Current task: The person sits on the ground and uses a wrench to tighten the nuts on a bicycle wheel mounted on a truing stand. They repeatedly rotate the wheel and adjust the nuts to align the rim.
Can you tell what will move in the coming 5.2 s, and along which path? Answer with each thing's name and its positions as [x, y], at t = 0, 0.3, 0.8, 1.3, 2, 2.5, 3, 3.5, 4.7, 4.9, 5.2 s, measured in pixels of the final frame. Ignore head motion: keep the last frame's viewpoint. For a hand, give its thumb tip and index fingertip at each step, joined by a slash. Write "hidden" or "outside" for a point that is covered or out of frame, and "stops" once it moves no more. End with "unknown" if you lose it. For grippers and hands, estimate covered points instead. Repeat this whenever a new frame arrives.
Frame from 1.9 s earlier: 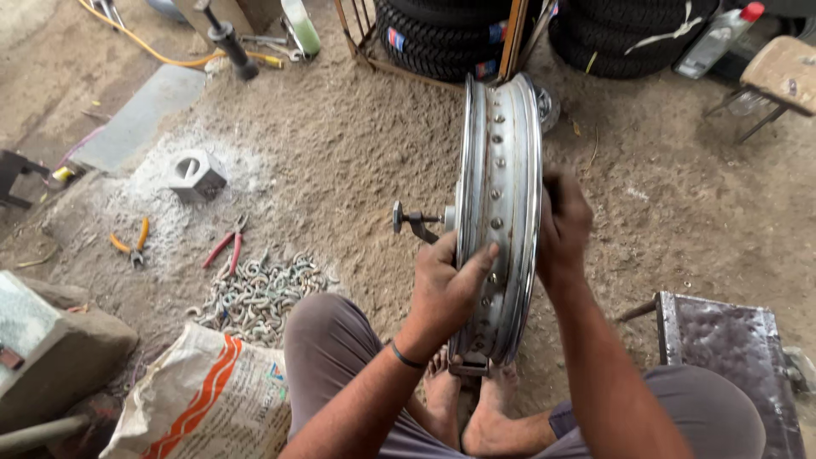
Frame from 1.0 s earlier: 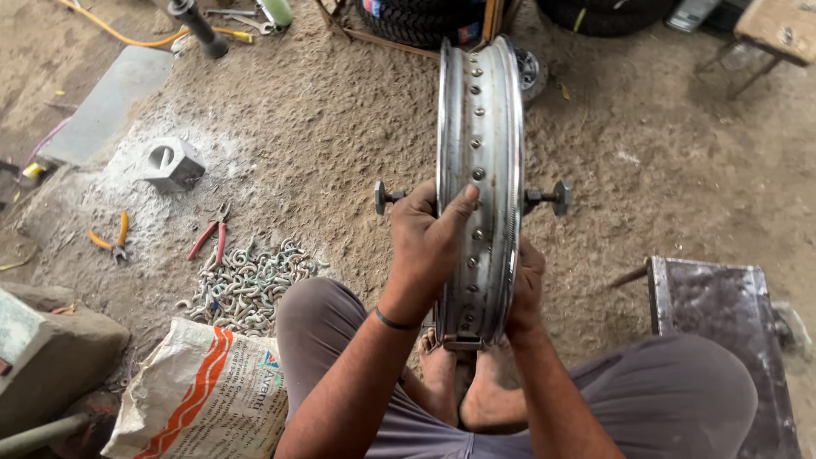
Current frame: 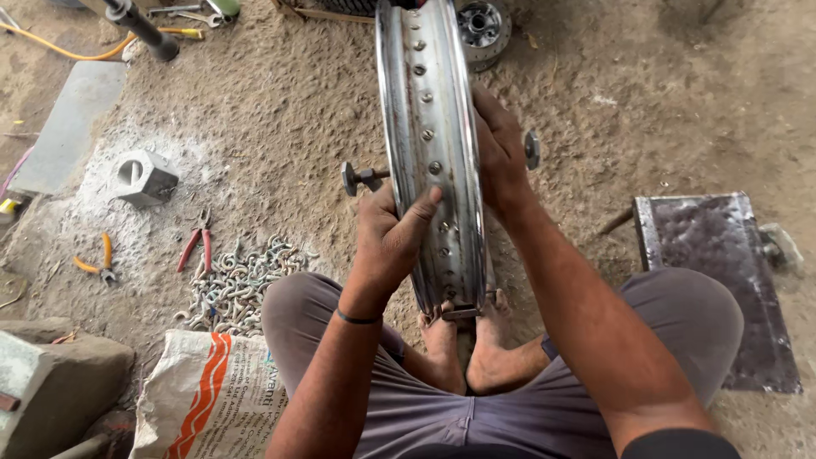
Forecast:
chrome spoked wheel: [432, 153] [431, 150] [430, 152] [428, 150] [439, 151] [448, 160] [414, 167] [409, 163] [415, 169] [424, 171] [436, 173]
small metal spoke wrench: hidden hidden [492, 160] hidden hidden [515, 182] [572, 206] [570, 204] [569, 207] [559, 202] [528, 235]
left hand: [436, 191]/[439, 197] [438, 196]/[442, 200] [434, 197]/[440, 197] [427, 188]/[435, 186] [436, 185]/[440, 196] [417, 223]/[418, 227] [446, 318]/[445, 297] [442, 313]/[442, 298] [430, 314]/[434, 301] [430, 303]/[433, 295] [401, 276]/[400, 263]
right hand: [468, 106]/[447, 115] [471, 136]/[461, 129] [454, 168]/[474, 131] [457, 165]/[489, 142] [473, 199]/[496, 195] [528, 182]/[523, 182] [579, 202]/[574, 199] [577, 202]/[574, 199] [577, 205]/[569, 203] [566, 207]/[558, 202] [536, 233]/[534, 227]

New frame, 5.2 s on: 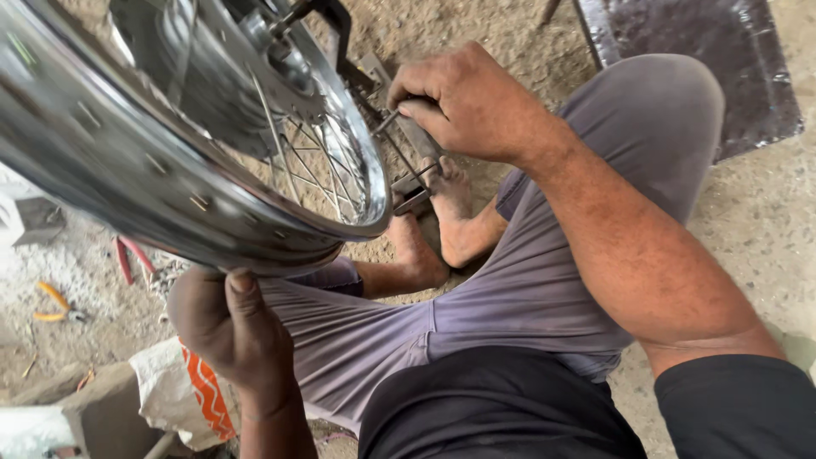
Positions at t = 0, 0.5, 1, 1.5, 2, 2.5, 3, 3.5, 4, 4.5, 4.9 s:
chrome spoked wheel: [210, 108] [195, 115] [147, 146] [170, 187] [164, 198] [173, 196] [163, 189] [158, 187] [125, 197] [166, 172] [160, 182]
small metal spoke wrench: [393, 117] [334, 181] [249, 174] hidden hidden hidden hidden hidden hidden hidden hidden
left hand: [252, 265]/[245, 249] [318, 242]/[303, 244] [259, 249]/[247, 233] [252, 263]/[246, 258] [242, 263]/[240, 267] [244, 256]/[236, 244] [248, 254]/[237, 246] [243, 253]/[239, 245] [243, 269]/[222, 258] [271, 227]/[265, 215] [239, 230]/[236, 214]
right hand: [401, 109]/[395, 102] [354, 168]/[337, 161] [243, 188]/[219, 168] [318, 186]/[322, 185] [336, 185]/[341, 186] [315, 162]/[292, 150] [291, 108]/[289, 100] [319, 132]/[333, 146] [232, 93]/[200, 42] [324, 158]/[314, 136] [346, 149]/[344, 137]

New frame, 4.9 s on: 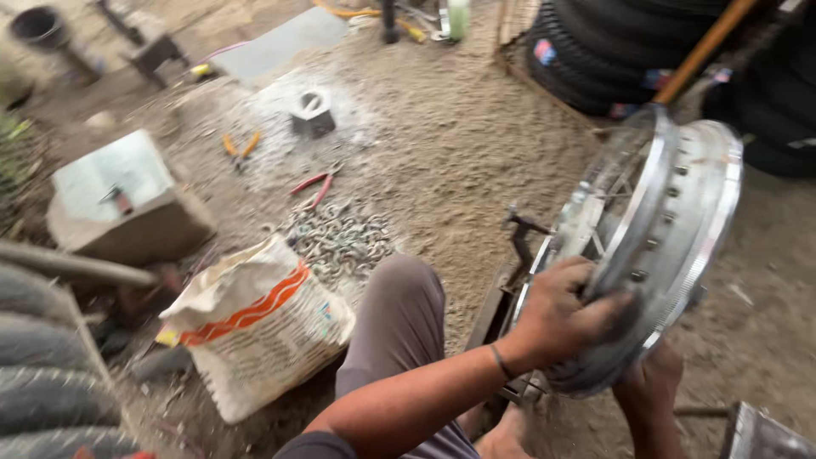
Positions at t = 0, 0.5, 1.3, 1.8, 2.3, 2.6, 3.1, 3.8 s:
chrome spoked wheel: [635, 249] [643, 246] [664, 252] [601, 231] stops
left hand: [627, 302]/[614, 291] [619, 309]/[611, 300] [616, 313]/[618, 306] [546, 361]/[556, 352] [548, 360]/[557, 352] [547, 359]/[554, 349] stops
right hand: [623, 331]/[623, 324] [719, 282]/[672, 295] [659, 329]/[660, 357] [704, 363]/[696, 398] [704, 363]/[699, 401] [702, 364]/[698, 400] [693, 364]/[686, 400] [693, 365]/[687, 395]

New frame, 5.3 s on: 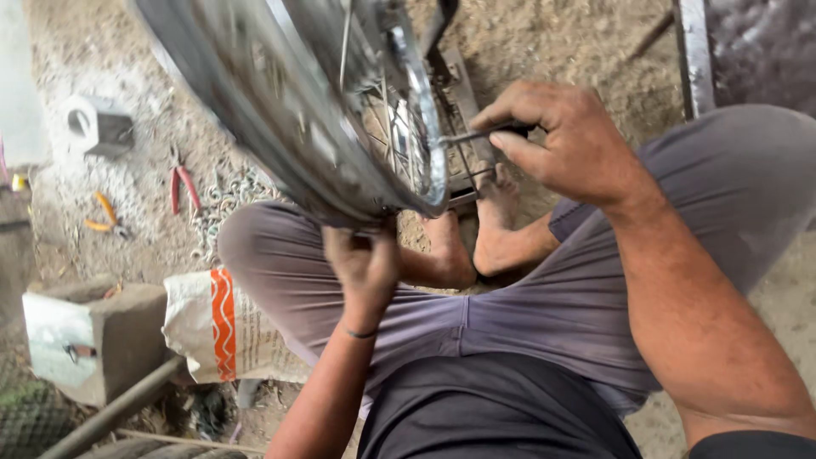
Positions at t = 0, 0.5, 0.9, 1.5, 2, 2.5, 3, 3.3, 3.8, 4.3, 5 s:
chrome spoked wheel: [319, 89] [274, 39] [305, 18] [302, 53] [300, 75] [286, 50] [282, 43] [273, 32] [309, 32] [277, 35] [295, 38]
small metal spoke wrench: [472, 135] [407, 142] [440, 116] hidden hidden hidden hidden hidden hidden hidden hidden
left hand: [387, 208]/[361, 189] [344, 180]/[340, 173] [364, 184]/[360, 176] [364, 201]/[364, 198] [363, 197]/[354, 176] [358, 206]/[357, 205] [349, 202]/[349, 192] [337, 190]/[336, 179] [362, 182]/[357, 174] [331, 171]/[333, 168] [348, 180]/[345, 171]
right hand: [495, 140]/[484, 127] [387, 140]/[375, 117] [427, 126]/[416, 114] [384, 104]/[403, 118] [401, 145]/[420, 152] [384, 136]/[386, 152] [410, 171]/[434, 138] [376, 174]/[379, 172] [386, 115]/[385, 95] [389, 181]/[382, 169] [410, 182]/[407, 169]

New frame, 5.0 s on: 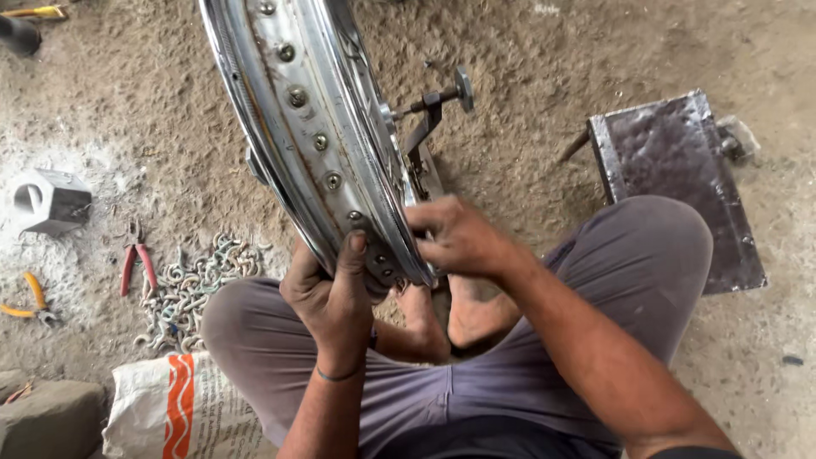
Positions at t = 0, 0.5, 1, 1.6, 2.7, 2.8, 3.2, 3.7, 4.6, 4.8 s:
chrome spoked wheel: [325, 128] [325, 132] [322, 140] [320, 142] [318, 147] stops
small metal spoke wrench: hidden [500, 149] [496, 155] [490, 161] [486, 166] stops
left hand: [358, 239]/[353, 233] [389, 280]/[381, 270] [405, 282]/[402, 267] stops
right hand: [405, 245]/[401, 234] [503, 163]/[503, 171] [504, 167]/[505, 163] [497, 172]/[500, 165] [494, 176]/[496, 173] stops

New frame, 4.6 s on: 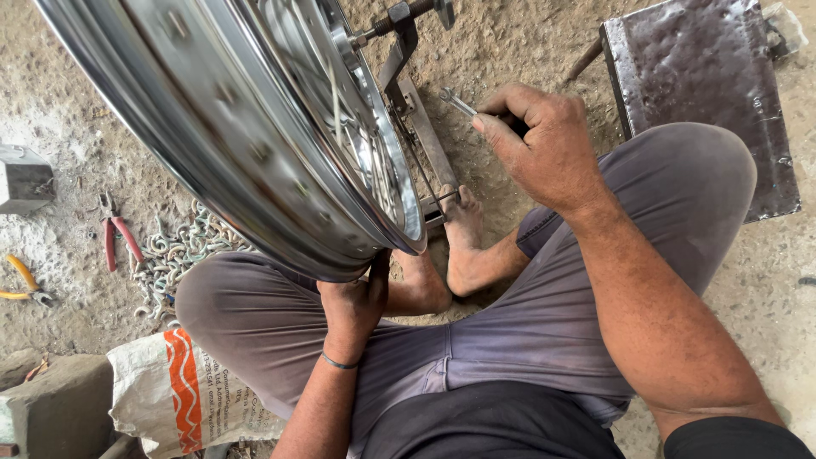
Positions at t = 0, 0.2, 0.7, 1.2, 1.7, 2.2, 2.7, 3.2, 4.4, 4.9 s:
left hand: [385, 253]/[382, 239] [385, 254]/[382, 240] [385, 254]/[381, 238] [387, 255]/[382, 240] [385, 252]/[381, 240] [384, 253]/[381, 239] [381, 259]/[371, 245] [380, 263]/[372, 249] [383, 255]/[381, 240] [258, 226]/[276, 213]

